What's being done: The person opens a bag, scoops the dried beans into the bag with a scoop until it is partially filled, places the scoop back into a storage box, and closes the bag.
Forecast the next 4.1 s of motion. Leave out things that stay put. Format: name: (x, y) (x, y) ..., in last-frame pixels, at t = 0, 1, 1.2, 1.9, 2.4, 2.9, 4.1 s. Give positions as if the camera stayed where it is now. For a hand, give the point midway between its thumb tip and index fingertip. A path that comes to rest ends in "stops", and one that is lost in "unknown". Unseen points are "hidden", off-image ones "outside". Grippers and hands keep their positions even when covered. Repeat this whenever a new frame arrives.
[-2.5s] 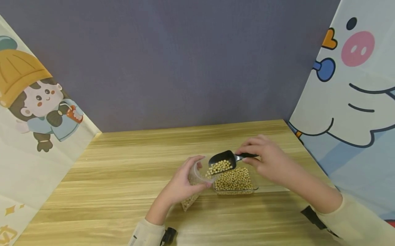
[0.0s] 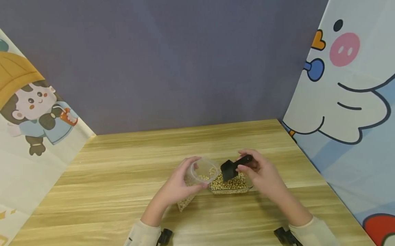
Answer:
black plastic scoop: (233, 168) (238, 171) (233, 173) (229, 173) (237, 150) (218, 160) (232, 178)
clear zip bag: (197, 180) (195, 179) (195, 179) (194, 179) (195, 179) (193, 180) (189, 176)
left hand: (205, 173) (201, 171) (201, 170) (201, 170) (204, 170) (205, 171) (195, 166)
right hand: (240, 162) (250, 170) (245, 172) (243, 172) (254, 150) (233, 155) (245, 176)

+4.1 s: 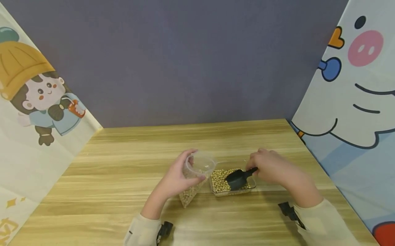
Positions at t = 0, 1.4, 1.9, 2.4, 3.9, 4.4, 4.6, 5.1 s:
black plastic scoop: (239, 178) (236, 169) (236, 156) (219, 158) (237, 165) (232, 173) (231, 175) (226, 179)
right hand: (252, 177) (251, 167) (253, 155) (236, 152) (246, 161) (242, 170) (244, 175) (240, 178)

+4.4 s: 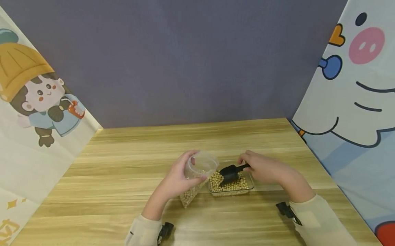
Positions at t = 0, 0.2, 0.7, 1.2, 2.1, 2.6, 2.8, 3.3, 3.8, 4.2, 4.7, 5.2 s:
black plastic scoop: (232, 173) (232, 174) (226, 179) (226, 179) (234, 169) (234, 151) (221, 157) (228, 147) (245, 167) (244, 171) (237, 174) (241, 177)
right hand: (243, 170) (244, 175) (240, 178) (239, 179) (248, 169) (251, 151) (239, 153) (246, 144) (259, 160) (249, 164) (246, 168) (252, 172)

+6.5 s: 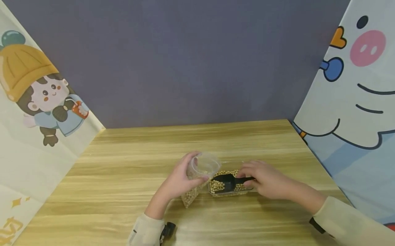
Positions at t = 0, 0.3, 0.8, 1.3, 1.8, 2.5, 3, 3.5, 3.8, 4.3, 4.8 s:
black plastic scoop: (229, 182) (230, 182) (230, 181) (230, 182) (231, 181) (233, 180) (247, 163) (223, 153) (215, 152) (238, 159) (233, 174)
clear zip bag: (199, 176) (199, 176) (199, 175) (200, 176) (200, 176) (199, 176) (199, 176) (198, 176) (198, 177) (199, 176) (184, 180)
left hand: (205, 167) (206, 167) (206, 167) (206, 167) (206, 167) (206, 167) (207, 167) (207, 167) (206, 167) (206, 167) (188, 166)
right hand: (242, 183) (243, 182) (243, 181) (243, 182) (244, 182) (246, 181) (262, 164) (238, 148) (233, 147) (254, 154) (246, 172)

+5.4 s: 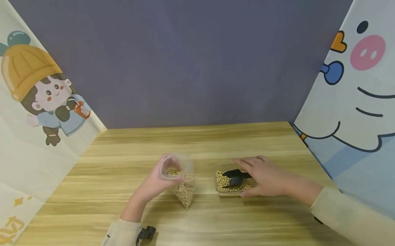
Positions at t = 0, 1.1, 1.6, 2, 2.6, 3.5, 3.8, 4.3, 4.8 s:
clear zip bag: (181, 181) (212, 187) (213, 184) (215, 179) (215, 180) (214, 182) (214, 182) (214, 185) (214, 187)
left hand: (181, 173) (205, 170) (198, 172) (198, 169) (197, 167) (200, 171) (202, 172) (207, 175) (213, 179)
right hand: (238, 178) (224, 181) (226, 174) (234, 164) (238, 167) (234, 170) (230, 172) (225, 174) (219, 178)

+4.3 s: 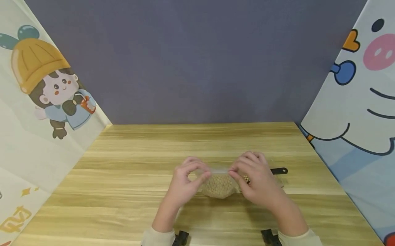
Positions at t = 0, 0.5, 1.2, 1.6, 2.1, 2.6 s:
clear zip bag: (219, 183) (219, 186) (218, 188) (218, 188) (215, 190) (215, 185)
left hand: (211, 173) (218, 178) (218, 182) (204, 179) (200, 165) (214, 179)
right hand: (231, 173) (225, 177) (222, 179) (230, 176) (231, 162) (221, 181)

